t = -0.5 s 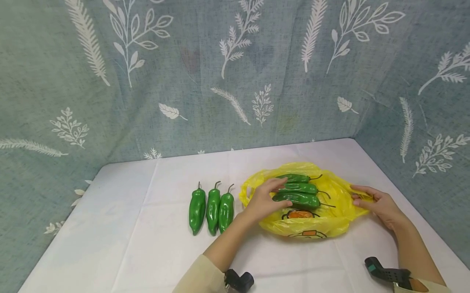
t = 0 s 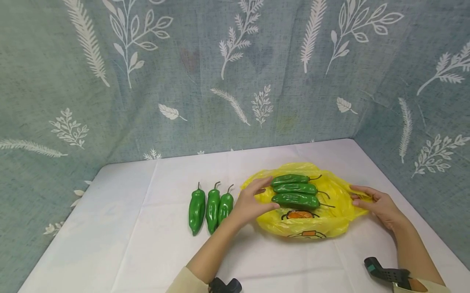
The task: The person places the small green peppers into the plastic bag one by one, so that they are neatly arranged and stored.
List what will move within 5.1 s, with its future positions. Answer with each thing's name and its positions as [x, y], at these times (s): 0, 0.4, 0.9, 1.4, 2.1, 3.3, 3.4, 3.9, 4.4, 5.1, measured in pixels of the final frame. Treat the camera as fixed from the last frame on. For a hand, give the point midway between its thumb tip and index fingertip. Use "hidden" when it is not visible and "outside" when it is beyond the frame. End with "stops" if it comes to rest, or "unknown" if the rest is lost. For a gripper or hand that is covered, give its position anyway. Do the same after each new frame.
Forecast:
small green pepper: [197, 211] [197, 211] [197, 211] [197, 211] [197, 211] [191, 205] [192, 205] [190, 203] [190, 202] [195, 196]
left hand: [267, 191] [256, 190] [235, 187] [213, 185] [193, 184] [187, 197] [187, 197] [183, 195] [184, 194] [193, 191]

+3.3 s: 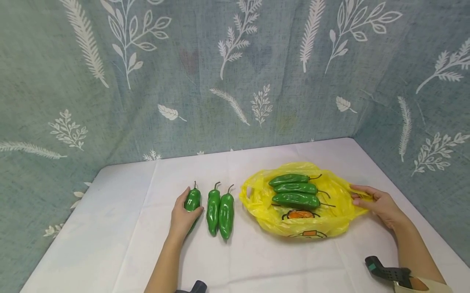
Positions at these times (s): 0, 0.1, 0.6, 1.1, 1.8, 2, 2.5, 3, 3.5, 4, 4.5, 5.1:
small green pepper: [192, 206] [192, 206] [190, 203] [191, 203] [195, 197] [201, 198] [210, 195] [226, 187] [243, 181] [267, 181] [289, 185] [303, 204]
left hand: [187, 197] [187, 198] [183, 196] [184, 195] [193, 191] [198, 194] [209, 192] [224, 185] [241, 180] [264, 181] [285, 186] [295, 204]

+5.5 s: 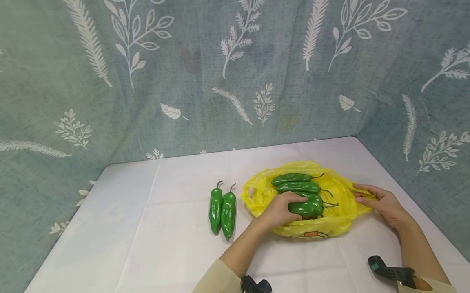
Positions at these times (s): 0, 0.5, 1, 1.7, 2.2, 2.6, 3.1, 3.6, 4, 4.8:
left hand: [296, 208] [297, 211] [296, 204] [281, 199] [265, 195] [249, 194] [230, 197] [218, 194] [208, 194] [207, 198]

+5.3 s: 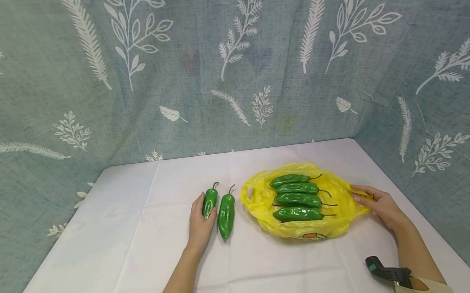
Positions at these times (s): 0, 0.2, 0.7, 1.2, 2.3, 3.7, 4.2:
small green pepper: [209, 208] [207, 208] [207, 208] [202, 207] [203, 204] [215, 189] [229, 181]
left hand: [202, 199] [201, 200] [201, 201] [196, 201] [197, 197] [212, 186] [225, 178]

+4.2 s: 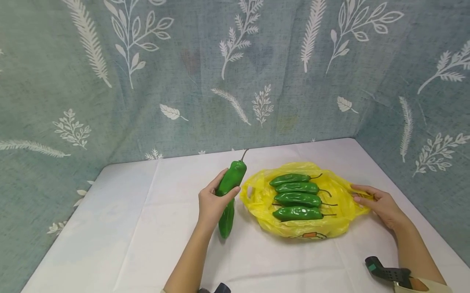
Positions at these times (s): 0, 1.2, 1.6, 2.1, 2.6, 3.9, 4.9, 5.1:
small green pepper: [230, 181] [248, 177] [256, 176] [276, 169] [288, 170] [292, 176] stops
left hand: [225, 177] [243, 175] [251, 173] [270, 168] [280, 169] [284, 168] [264, 169] [258, 171]

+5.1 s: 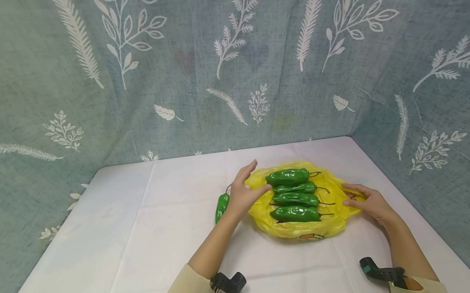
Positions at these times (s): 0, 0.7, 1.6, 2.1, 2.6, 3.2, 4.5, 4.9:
left hand: [255, 172] [234, 180] [219, 189] [220, 195] [220, 198] [216, 198] [221, 188] [225, 183]

